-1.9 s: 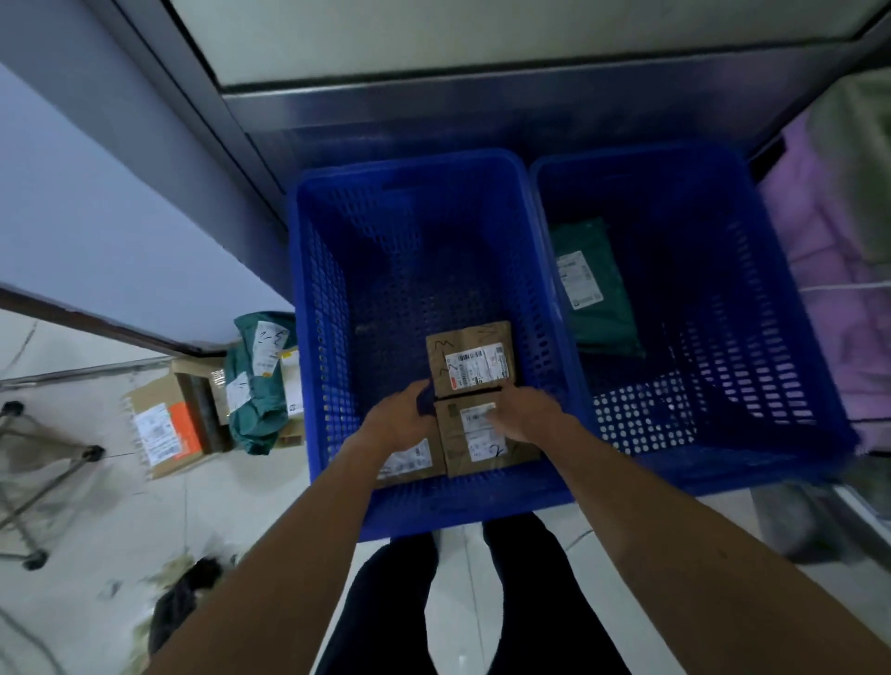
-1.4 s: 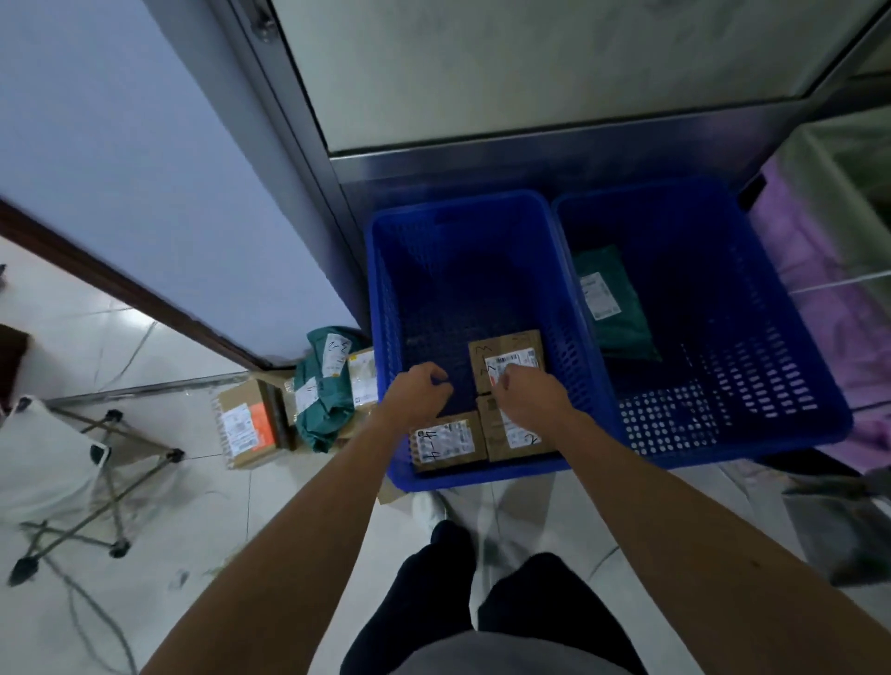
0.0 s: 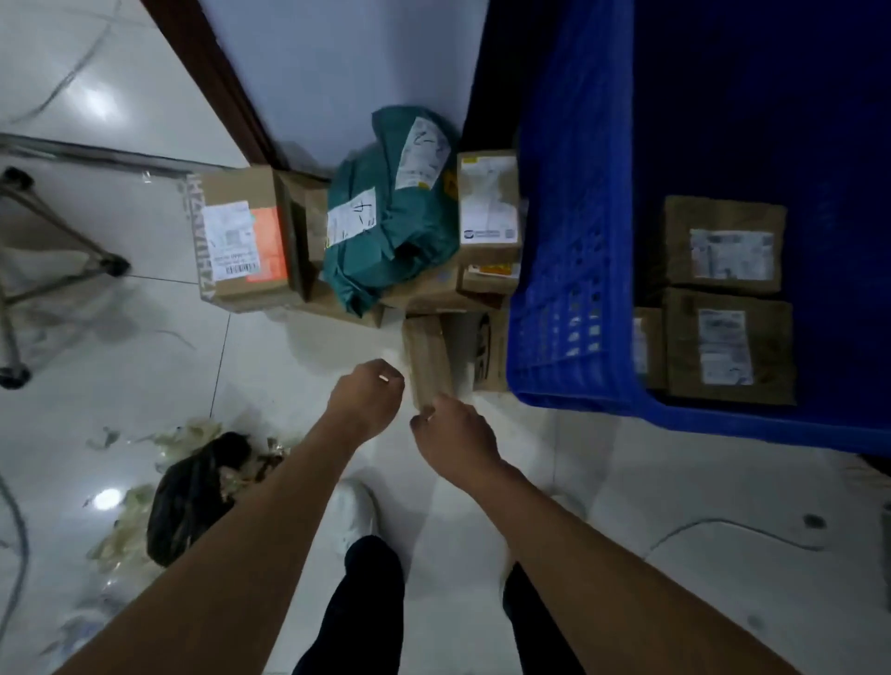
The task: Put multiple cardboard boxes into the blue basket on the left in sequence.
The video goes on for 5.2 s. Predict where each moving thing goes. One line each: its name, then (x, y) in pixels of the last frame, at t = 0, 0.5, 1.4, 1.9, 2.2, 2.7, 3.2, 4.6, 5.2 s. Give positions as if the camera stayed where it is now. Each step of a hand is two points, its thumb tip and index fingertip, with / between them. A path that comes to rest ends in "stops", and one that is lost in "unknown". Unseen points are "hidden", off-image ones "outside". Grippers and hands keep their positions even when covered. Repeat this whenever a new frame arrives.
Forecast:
narrow cardboard box with yellow fragile sticker: (427, 359) (421, 361) (392, 367) (406, 285) hidden hidden outside (691, 147) (665, 219)
left hand: (392, 379)/(405, 386) (406, 404)/(402, 391) (372, 417)/(366, 407) (346, 416)/(349, 447) unknown
right hand: (421, 417)/(426, 415) (436, 380)/(454, 370) (411, 410)/(406, 389) (479, 442)/(470, 299) unknown

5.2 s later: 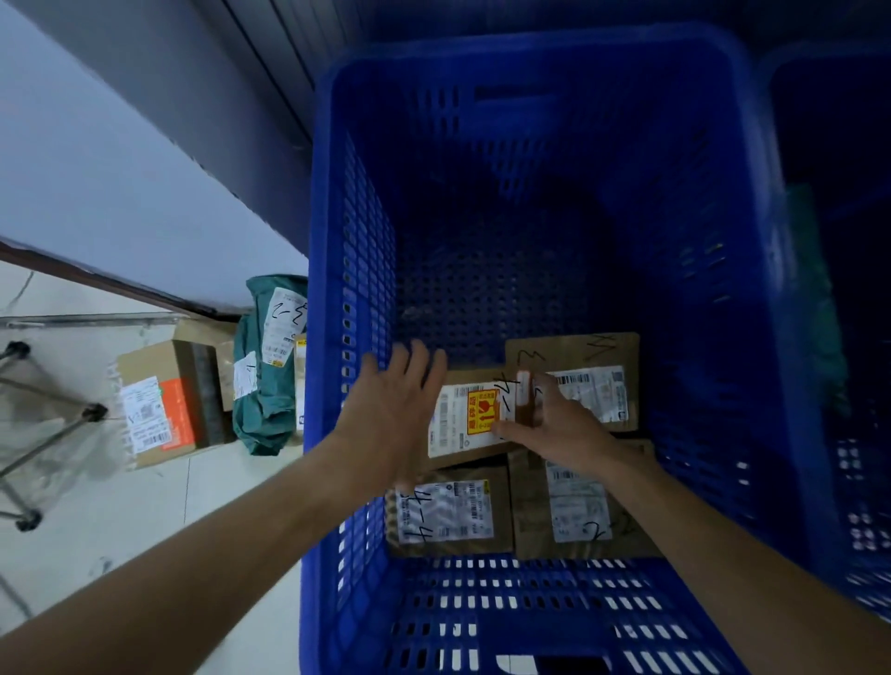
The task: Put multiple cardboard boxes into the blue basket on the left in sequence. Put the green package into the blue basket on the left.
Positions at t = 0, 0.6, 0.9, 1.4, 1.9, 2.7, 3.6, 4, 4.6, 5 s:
narrow cardboard box with yellow fragile sticker: (457, 415) (450, 411) (445, 405) (446, 403) (449, 401) (451, 401) (431, 423) stops
left hand: (422, 478)/(438, 348) (401, 467)/(422, 353) (402, 421)/(405, 340) (414, 458)/(409, 340) (420, 445)/(412, 345) (431, 442)/(428, 366) (306, 580)/(306, 478) (79, 668)/(83, 584) (107, 501)/(126, 471) (228, 434)/(241, 427)
right hand: (489, 425)/(518, 372) (481, 459)/(485, 348) (470, 451)/(468, 351) (468, 447)/(464, 350) (468, 436)/(463, 351) (496, 427)/(497, 377) (418, 620)/(448, 568) (227, 655)/(263, 609) (175, 539)/(204, 504) (240, 443)/(288, 397)

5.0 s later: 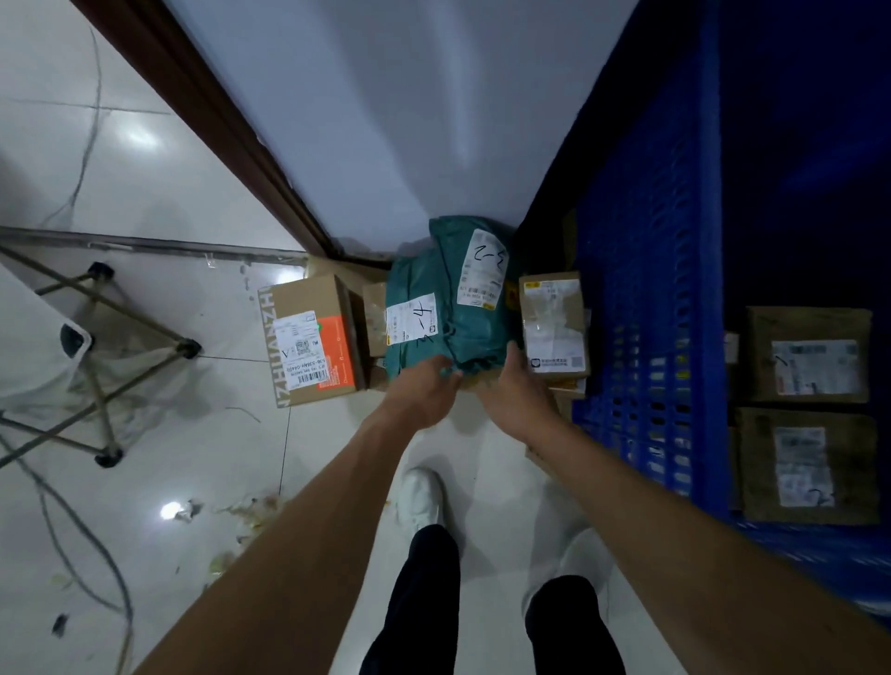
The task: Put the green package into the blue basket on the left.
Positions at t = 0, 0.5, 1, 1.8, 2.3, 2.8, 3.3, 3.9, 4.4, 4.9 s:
green package marked 3-2 with yellow sticker: (475, 285) (474, 280) (473, 279) (471, 285) (470, 283) (664, 291) hidden hidden outside outside
left hand: (460, 371)/(453, 367) (497, 328)/(464, 348) (472, 333)/(469, 346) (464, 329)/(467, 341) (454, 304)/(482, 320) (721, 373)/(807, 470) unknown
right hand: (476, 380)/(511, 340) (472, 369)/(509, 330) (477, 374)/(502, 328) (489, 383)/(504, 333) (526, 342)/(505, 349) (868, 272)/(731, 305) unknown

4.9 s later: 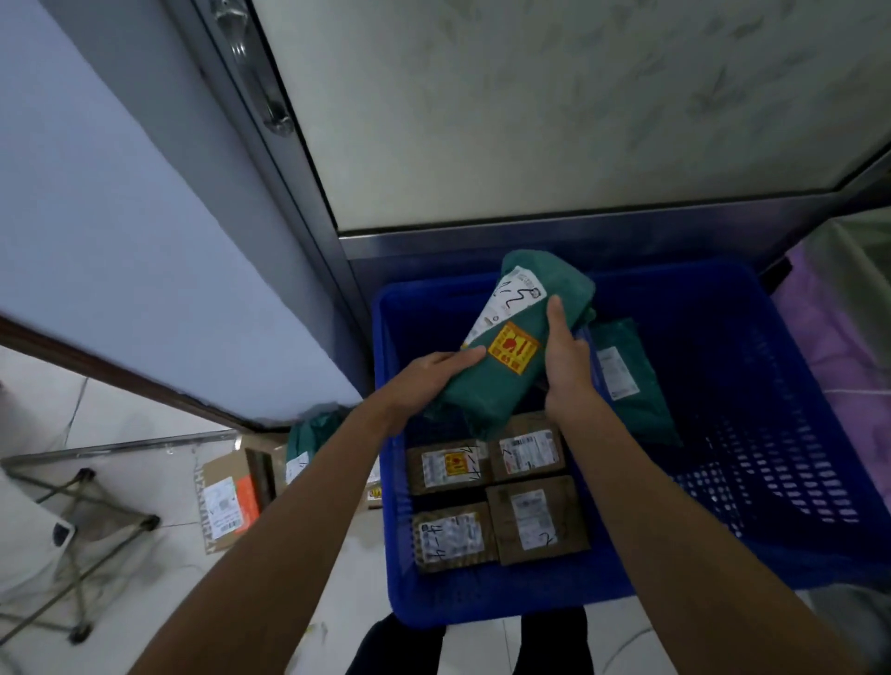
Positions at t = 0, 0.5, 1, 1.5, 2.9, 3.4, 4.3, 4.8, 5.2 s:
green package marked 3-2 with yellow sticker: (512, 341) (478, 357) (448, 391) (450, 401) (493, 400) (497, 399) (487, 393) (490, 399) (471, 373)
left hand: (482, 351)/(482, 366) (453, 351)/(434, 349) (446, 369)/(441, 369) (423, 430)/(420, 375) (484, 398)/(451, 382) (482, 406)/(467, 417) (465, 398)/(463, 396) (469, 413)/(467, 408) (440, 383)/(439, 379)
right hand: (546, 296)/(546, 330) (502, 359)/(514, 358) (475, 375)/(481, 385) (463, 392)/(475, 387) (511, 397)/(514, 379) (517, 404)/(516, 378) (495, 384)/(503, 369) (503, 405)/(504, 379) (502, 380)/(513, 353)

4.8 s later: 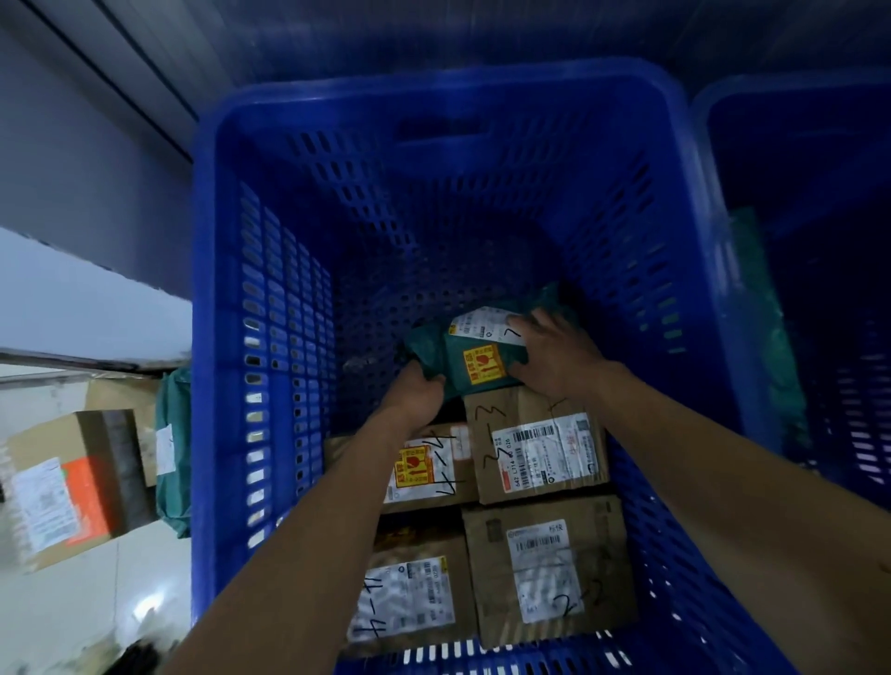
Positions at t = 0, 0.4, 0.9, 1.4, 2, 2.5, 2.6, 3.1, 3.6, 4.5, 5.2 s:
green package marked 3-2 with yellow sticker: (482, 349) (443, 310) (441, 636) (436, 634) outside outside stops
green package marked 3-4: (174, 450) (174, 450) (174, 450) (174, 450) (174, 450) (174, 450) (174, 450) (174, 450) (163, 455) (185, 447) outside
left hand: (442, 373)/(440, 361) (373, 330)/(374, 319) outside outside/(369, 606) outside/(358, 635) outside/(277, 661) outside outside (89, 530)/(110, 503) (132, 495)/(142, 485) outside
right hand: (504, 363)/(509, 314) (508, 327)/(536, 268) (500, 634)/(539, 541) (513, 667)/(514, 582) outside/(539, 612) outside outside outside (118, 548)/(164, 517) (135, 491)/(190, 451) outside

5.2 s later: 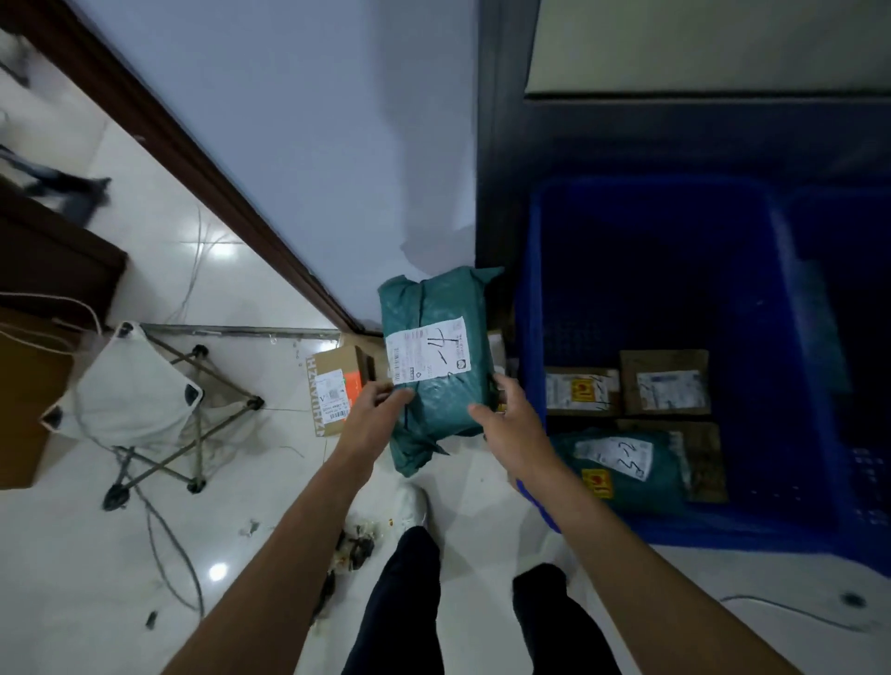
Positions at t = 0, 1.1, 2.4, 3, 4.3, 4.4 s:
green package marked 3-4: (437, 362) (727, 297) (680, 337) (614, 399) (631, 405) (637, 407)
left hand: (410, 391)/(403, 391) (721, 325)/(663, 305) (668, 312)/(658, 305) (585, 383)/(583, 363) (616, 394)/(596, 364) (622, 389)/(600, 362)
right hand: (468, 403)/(485, 372) (813, 375)/(783, 373) (744, 335)/(723, 341) (653, 413)/(660, 405) (679, 418)/(696, 405) (688, 409)/(703, 401)

